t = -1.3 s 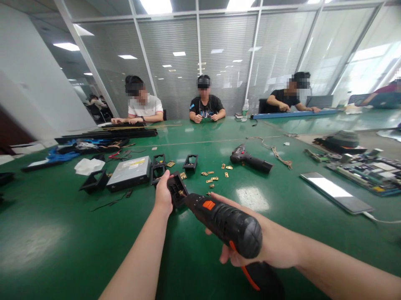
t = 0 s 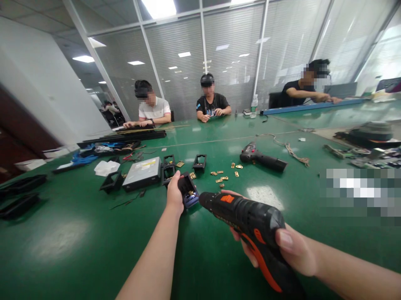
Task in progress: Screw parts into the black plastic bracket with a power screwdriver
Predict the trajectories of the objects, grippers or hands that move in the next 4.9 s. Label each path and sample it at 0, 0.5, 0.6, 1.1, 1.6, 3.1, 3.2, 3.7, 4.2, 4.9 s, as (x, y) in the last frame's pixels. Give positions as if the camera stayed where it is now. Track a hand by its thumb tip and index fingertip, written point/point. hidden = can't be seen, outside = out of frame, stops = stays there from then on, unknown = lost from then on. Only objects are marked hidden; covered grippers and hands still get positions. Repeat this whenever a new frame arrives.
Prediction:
black and orange power screwdriver: (251, 223) (250, 225) (250, 227) (246, 230) (246, 230) (238, 227) (237, 227) (238, 226) (241, 230) (245, 233)
right hand: (276, 235)/(226, 198) (276, 242)/(226, 200) (275, 242)/(226, 198) (270, 257)/(221, 195) (268, 255)/(221, 195) (256, 246)/(217, 196) (256, 244)/(217, 196) (262, 250)/(218, 198) (261, 265)/(216, 198) (269, 269)/(216, 198)

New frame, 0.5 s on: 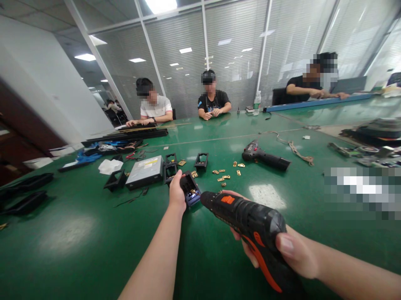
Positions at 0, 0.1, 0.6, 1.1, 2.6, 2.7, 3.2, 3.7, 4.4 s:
black and orange power screwdriver: (251, 224) (251, 226) (248, 230) (248, 229) (239, 226) (238, 226) (239, 226) (242, 230) (247, 233)
right hand: (278, 242)/(228, 198) (277, 242)/(228, 197) (271, 258)/(222, 194) (270, 256)/(222, 194) (257, 246)/(219, 195) (257, 244)/(219, 195) (264, 250)/(219, 197) (263, 265)/(218, 197) (270, 270)/(218, 198)

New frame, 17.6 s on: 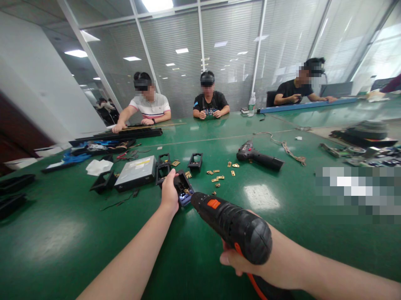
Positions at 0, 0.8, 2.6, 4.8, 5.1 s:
right hand: (219, 280)/(229, 254) (225, 276)/(225, 247) (218, 271)/(226, 250) (225, 272)/(227, 250) (228, 274)/(225, 247)

